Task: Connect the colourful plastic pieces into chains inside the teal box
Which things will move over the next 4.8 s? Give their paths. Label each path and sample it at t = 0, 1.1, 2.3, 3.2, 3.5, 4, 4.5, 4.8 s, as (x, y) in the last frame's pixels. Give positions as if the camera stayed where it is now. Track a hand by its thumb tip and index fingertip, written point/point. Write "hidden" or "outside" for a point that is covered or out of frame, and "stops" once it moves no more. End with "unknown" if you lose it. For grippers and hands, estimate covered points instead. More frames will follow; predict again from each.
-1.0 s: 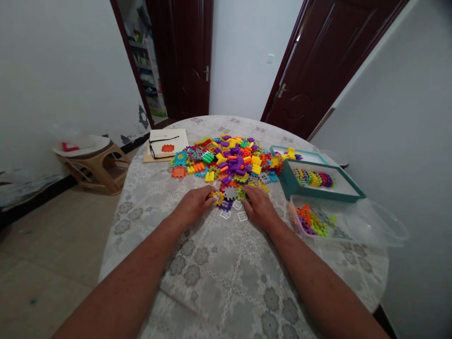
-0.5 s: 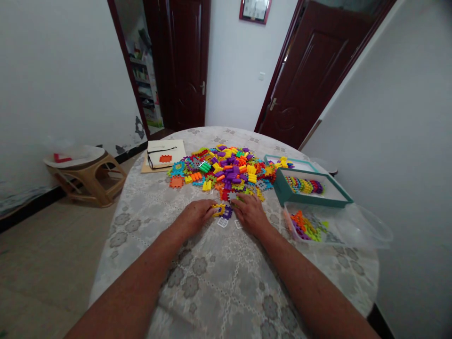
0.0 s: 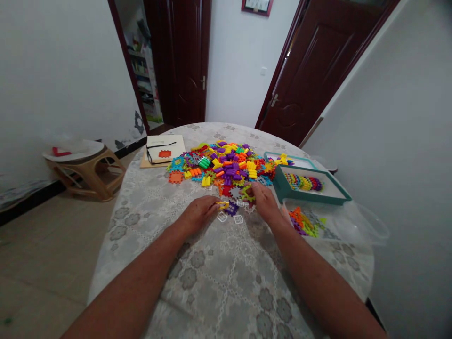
left hand: (221, 206)/(223, 207) (214, 212)/(216, 210) (216, 212)/(218, 209) (213, 212)/(219, 201) (214, 210)/(218, 200) (215, 210)/(217, 205) (217, 211)/(217, 206) (217, 213)/(217, 209)
right hand: (253, 183)/(243, 186) (229, 215)/(230, 207) (235, 200)/(238, 193) (228, 202)/(223, 201) (224, 207)/(218, 206) (240, 201)/(238, 196) (262, 211)/(265, 207) (264, 210)/(264, 205)

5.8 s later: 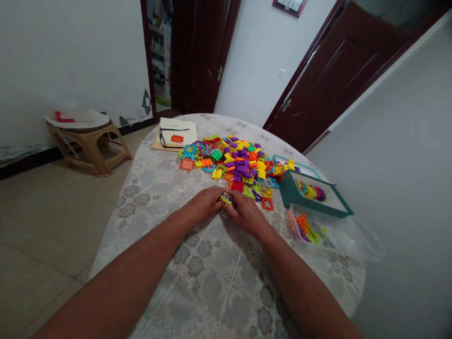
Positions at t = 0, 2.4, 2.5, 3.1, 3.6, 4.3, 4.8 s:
stack of yellow, purple and grey gear pieces: (227, 200) (311, 188) (300, 187) stops
stack of orange, red and green gear pieces: (267, 203) (267, 203) (267, 203) (257, 201) (247, 208) (226, 199) (229, 203)
right hand: (225, 206)/(224, 195) (308, 178)/(314, 182) (303, 178)/(306, 179) (259, 205)/(257, 202) (248, 209)/(246, 214) (246, 204)/(246, 198) (257, 196)/(252, 197)

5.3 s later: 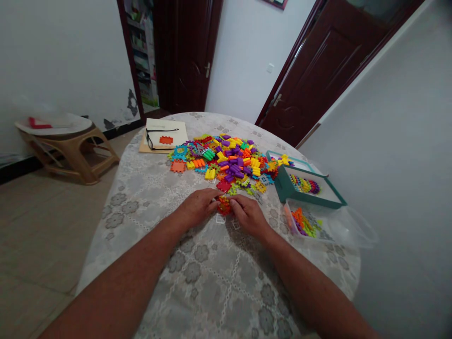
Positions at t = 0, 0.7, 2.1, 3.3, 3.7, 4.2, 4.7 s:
stack of orange, red and green gear pieces: (225, 204) (219, 201) (219, 197) (216, 203) stops
left hand: (219, 203)/(226, 198) (214, 203)/(215, 203) (211, 203)/(216, 195) (214, 207)/(215, 203) (213, 207)/(216, 203) (214, 207)/(215, 205) (213, 206)/(218, 199)
right hand: (232, 201)/(225, 202) (234, 187)/(231, 189) (227, 192)/(226, 202) (244, 186)/(244, 179) (243, 192)/(243, 188) (250, 189)/(248, 190) (225, 204)/(221, 206)

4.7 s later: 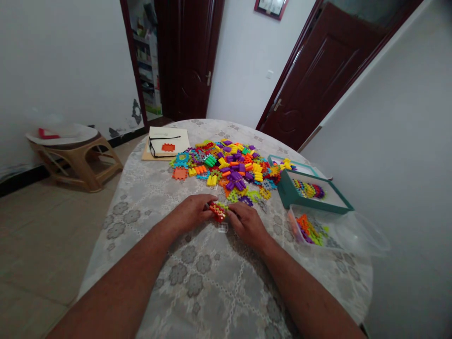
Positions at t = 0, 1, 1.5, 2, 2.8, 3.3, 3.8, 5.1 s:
stack of orange, red and green gear pieces: (218, 212) (220, 209) (219, 209) (220, 210) (223, 208) (218, 206) (228, 206) (306, 187)
left hand: (215, 213)/(220, 206) (217, 212)/(220, 204) (218, 214)/(219, 209) (218, 214)/(220, 208) (217, 212)/(222, 200) (217, 210)/(219, 196) (225, 209)/(225, 197) (227, 211)/(225, 206)
right hand: (228, 212)/(223, 214) (232, 208)/(226, 206) (246, 208)/(246, 207) (243, 209)/(246, 205) (232, 207)/(225, 198) (218, 215)/(218, 205) (224, 212)/(227, 205) (308, 183)/(311, 183)

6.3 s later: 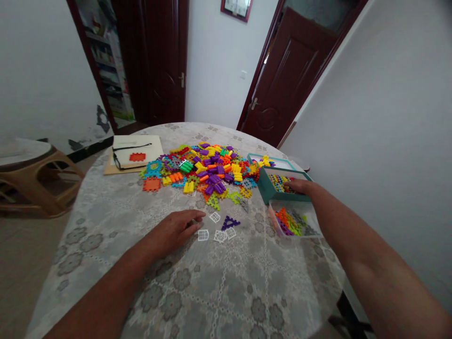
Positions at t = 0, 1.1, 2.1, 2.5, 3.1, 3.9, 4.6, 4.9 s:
lime green triangle piece: (213, 202) (213, 202) (213, 211) (243, 196) (295, 224) hidden hidden hidden
purple ridged block: hidden hidden hidden hidden (211, 189) (209, 186) (206, 195) (198, 197)
left hand: (200, 224)/(207, 218) (201, 234)/(208, 218) (202, 232)/(205, 227) (203, 229)/(206, 224) (201, 230)/(205, 225) (200, 233)/(205, 228) (201, 233)/(205, 226) (192, 219)/(196, 211)
right hand: (279, 182)/(283, 186) (240, 209)/(239, 201) (217, 218)/(216, 217) (244, 203)/(241, 187) (298, 216)/(299, 205) (206, 191)/(210, 175) (215, 197)/(210, 189) (204, 200)/(200, 195)

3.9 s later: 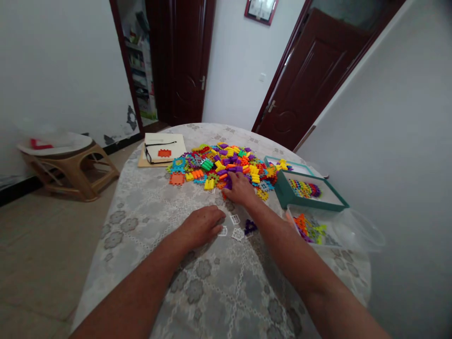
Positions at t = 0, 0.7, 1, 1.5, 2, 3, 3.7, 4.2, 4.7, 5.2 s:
purple ridged block: (228, 184) (225, 192) (218, 194) (209, 201) (192, 193) (229, 219) (272, 180) hidden hidden hidden
yellow ridged block: (209, 184) (209, 184) (209, 184) (209, 184) (211, 188) (219, 200) (263, 168) hidden hidden hidden
purple ridged block: hidden hidden hidden hidden hidden hidden (234, 193) (234, 193) (231, 180) (288, 149)
left hand: (220, 228)/(224, 223) (220, 228)/(224, 222) (213, 213)/(215, 207) (206, 208)/(206, 206) (198, 196)/(198, 191) (224, 204)/(223, 184) (212, 202)/(213, 191) (214, 206)/(215, 200) (216, 211)/(216, 200) (216, 212)/(221, 199)
right hand: (225, 189)/(229, 173) (233, 195)/(228, 187) (223, 197)/(219, 192) (211, 202)/(208, 201) (217, 194)/(211, 188) (223, 190)/(218, 193) (261, 166)/(262, 162) (245, 186)/(244, 182) (237, 196)/(231, 191) (286, 154)/(287, 148)

